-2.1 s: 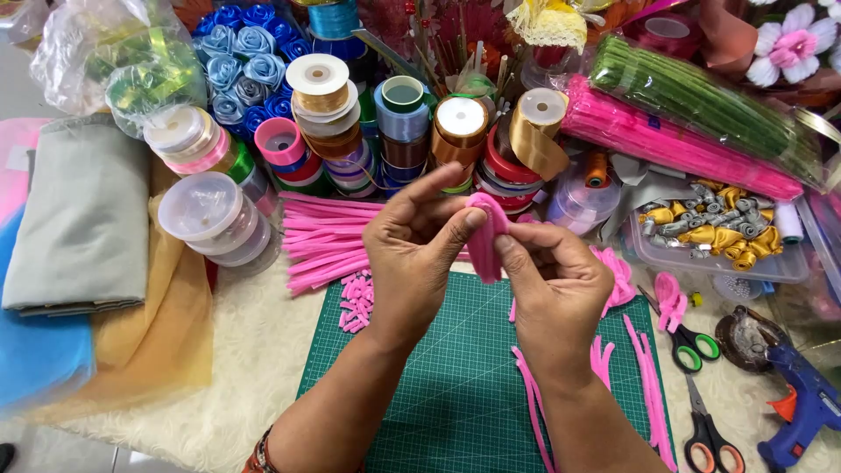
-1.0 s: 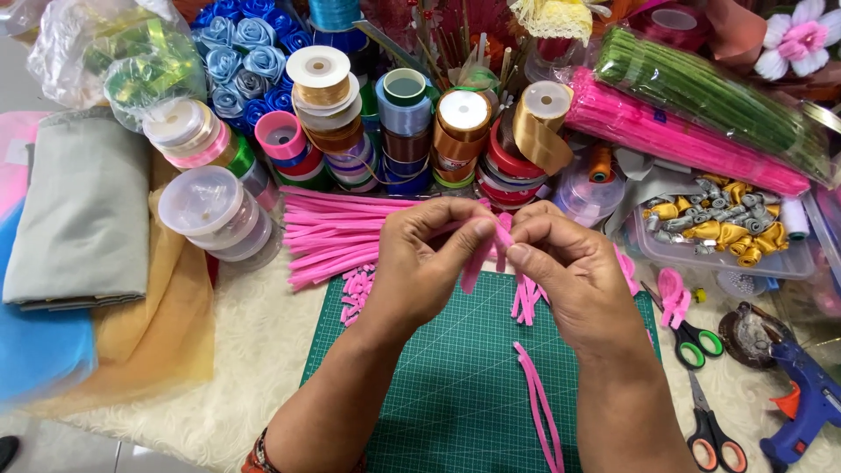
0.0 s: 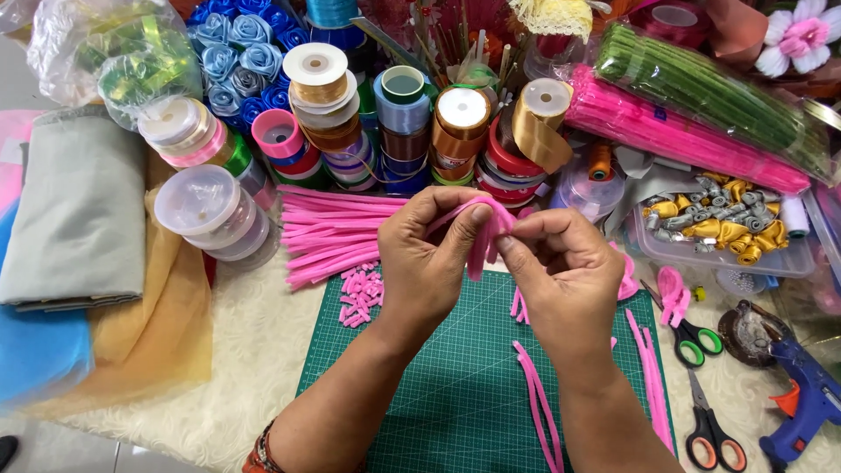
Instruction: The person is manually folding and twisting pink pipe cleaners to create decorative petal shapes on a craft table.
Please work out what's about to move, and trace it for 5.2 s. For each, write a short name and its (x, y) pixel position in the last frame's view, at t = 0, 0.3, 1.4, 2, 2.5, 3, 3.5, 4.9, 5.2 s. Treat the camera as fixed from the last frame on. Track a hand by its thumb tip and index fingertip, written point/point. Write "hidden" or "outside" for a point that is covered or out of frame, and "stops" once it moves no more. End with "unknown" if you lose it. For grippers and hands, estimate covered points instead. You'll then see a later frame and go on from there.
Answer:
pink pipe cleaner petal: (488, 229) (490, 227) (473, 220) (476, 221) (476, 216) (513, 210) (512, 207) (504, 198) (510, 200)
left hand: (485, 204)/(484, 199) (492, 202)/(491, 198) (461, 189)/(459, 184) (468, 194)/(459, 188) (465, 189)/(457, 180) (490, 198)/(496, 180) (494, 207)/(486, 190) (501, 223)/(495, 215) (506, 226)/(503, 215)
right hand: (497, 237)/(509, 230) (484, 248)/(507, 237) (482, 236)/(495, 216) (482, 240)/(495, 227) (476, 239)/(497, 231) (512, 225)/(535, 219) (517, 229)/(537, 224) (501, 249)/(526, 221) (512, 237)/(527, 219)

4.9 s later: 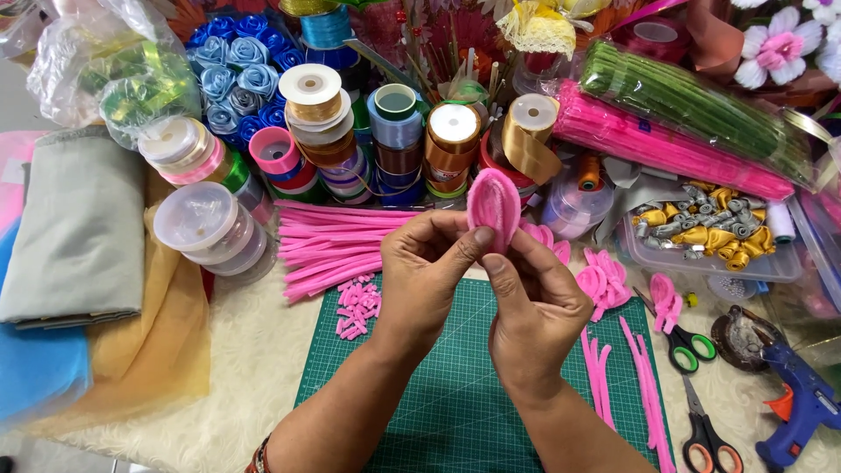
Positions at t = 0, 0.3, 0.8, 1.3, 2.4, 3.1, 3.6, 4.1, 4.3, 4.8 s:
pink pipe cleaner petal: (493, 210) (498, 212) (493, 237) (489, 280) (484, 224) (488, 226) (478, 218) (479, 217) (480, 218) (467, 212)
left hand: (489, 234)/(484, 227) (494, 237)/(492, 226) (492, 241)/(524, 208) (475, 295)/(503, 274) (494, 245)/(502, 249) (494, 247)/(508, 252) (490, 236)/(490, 267) (496, 232)/(508, 233) (499, 233)/(513, 217) (494, 218)/(501, 213)
right hand: (491, 259)/(515, 232) (501, 248)/(515, 230) (504, 253)/(500, 236) (487, 285)/(456, 250) (559, 227)/(565, 219) (558, 247)/(551, 251) (536, 226)/(551, 226) (503, 248)/(512, 237) (506, 246)/(515, 234) (477, 249)/(490, 233)

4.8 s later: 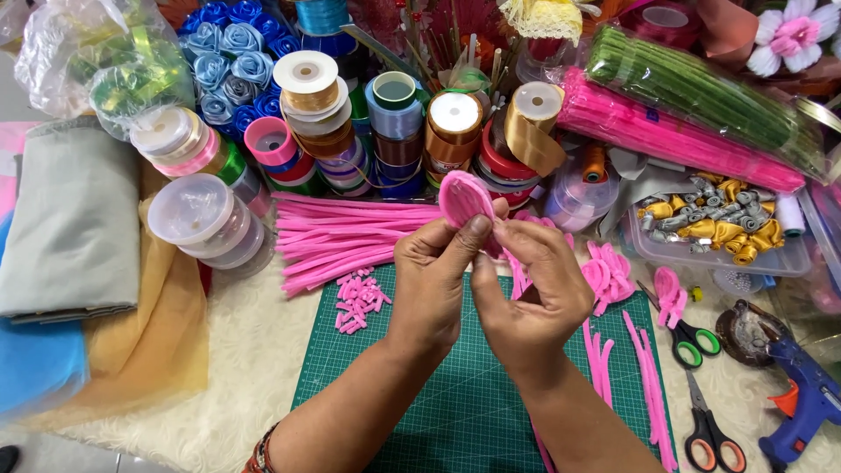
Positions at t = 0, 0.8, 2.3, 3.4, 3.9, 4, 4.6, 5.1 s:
pink pipe cleaner petal: (468, 206) (478, 205) (473, 213) (473, 276) (476, 278) (477, 278) (471, 280) (479, 273)
left hand: (496, 213)/(503, 208) (484, 203)/(489, 181) (494, 221)/(490, 214) (484, 275)/(494, 285) (485, 270)/(500, 290) (489, 270)/(501, 290) (471, 237)/(489, 270) (486, 259)/(497, 266)
right hand: (478, 244)/(491, 228) (490, 223)/(503, 216) (492, 243)/(502, 218) (490, 266)/(479, 267) (490, 261)/(482, 263) (490, 260)/(482, 262) (497, 270)/(491, 272) (500, 261)/(493, 259)

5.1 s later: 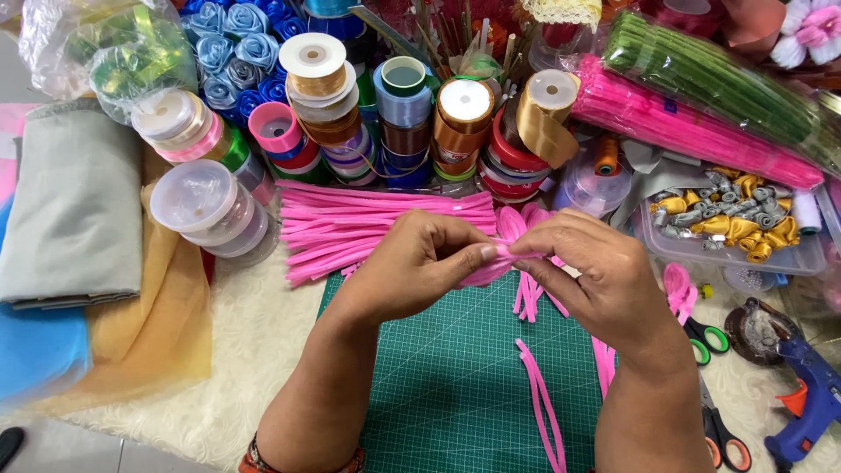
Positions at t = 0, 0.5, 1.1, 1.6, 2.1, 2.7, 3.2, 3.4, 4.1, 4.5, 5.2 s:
pink pipe cleaner petal: (489, 267) (492, 269) (493, 240) (494, 234) (492, 225) (512, 224) (559, 322) (530, 233) (506, 205) (513, 236) (538, 234)
left hand: (496, 252)/(507, 260) (503, 266)/(520, 268) (506, 233)/(517, 254) (496, 224)/(505, 248) (491, 219)/(501, 239) (505, 222)/(508, 234) (539, 324)/(550, 321) (534, 239)/(549, 243) (497, 202)/(507, 213) (519, 232)/(539, 249) (525, 248)/(530, 248)
right hand: (512, 255)/(505, 253) (501, 258)/(498, 260) (530, 222)/(533, 216) (531, 221)/(541, 227) (528, 214)/(527, 211) (515, 230)/(517, 241) (552, 298)/(555, 302) (531, 226)/(531, 244) (522, 217)/(508, 210) (503, 234)/(514, 233) (531, 227)/(534, 232)

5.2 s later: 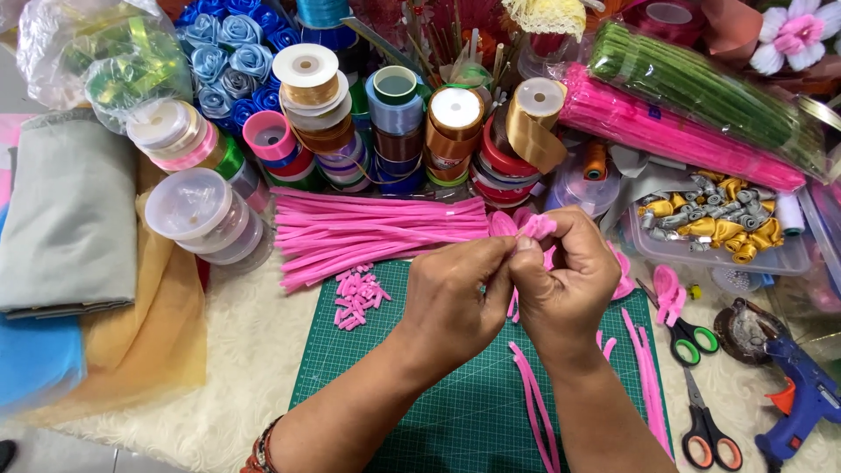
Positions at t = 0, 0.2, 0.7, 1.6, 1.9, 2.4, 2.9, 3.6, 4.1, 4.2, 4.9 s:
pink pipe cleaner petal: (526, 236) (518, 229) (512, 273) (483, 201) (481, 198) (512, 213) (519, 220) (524, 230) (530, 233) (532, 234) (516, 234)
left hand: (514, 250)/(518, 250) (513, 244)/(525, 255) (530, 279)/(532, 305) (490, 208)/(472, 170) (505, 218)/(507, 203) (515, 233)/(520, 232) (515, 235)/(522, 242) (515, 250)/(514, 265) (513, 252)/(523, 252) (515, 255)/(524, 255) (512, 254)/(506, 266)
right hand: (520, 230)/(522, 235) (519, 228)/(518, 230) (517, 258)/(512, 266) (500, 231)/(507, 222) (496, 223)/(502, 218) (518, 218)/(516, 229) (526, 212)/(531, 218) (501, 232)/(512, 221) (502, 232)/(510, 234) (501, 232)/(514, 240) (535, 211)/(534, 219)

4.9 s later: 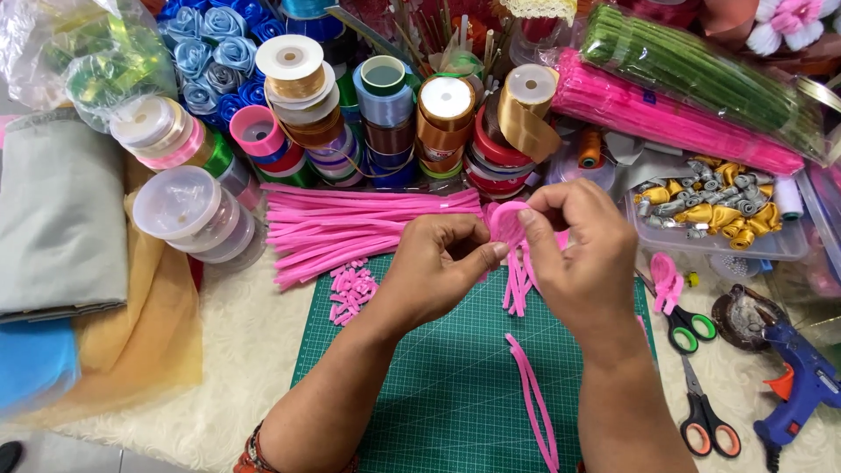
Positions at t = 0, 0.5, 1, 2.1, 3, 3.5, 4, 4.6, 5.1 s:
pink pipe cleaner petal: (509, 226) (516, 220) (518, 217) (526, 215) (526, 213) (527, 213) (531, 210) (568, 210) (707, 294)
left hand: (505, 247)/(500, 258) (509, 227)/(508, 230) (508, 218)/(509, 222) (526, 237)/(513, 227) (509, 227)/(505, 230) (510, 231)/(504, 234) (513, 225)/(502, 228) (516, 251)/(502, 197) (255, 231)/(218, 182)
right hand: (527, 202)/(527, 210) (516, 205)/(520, 215) (522, 202)/(528, 208) (528, 190)/(538, 199) (534, 187)/(542, 195) (537, 190)/(543, 194) (533, 190)/(538, 194) (541, 209)/(551, 204) (708, 298)/(724, 299)

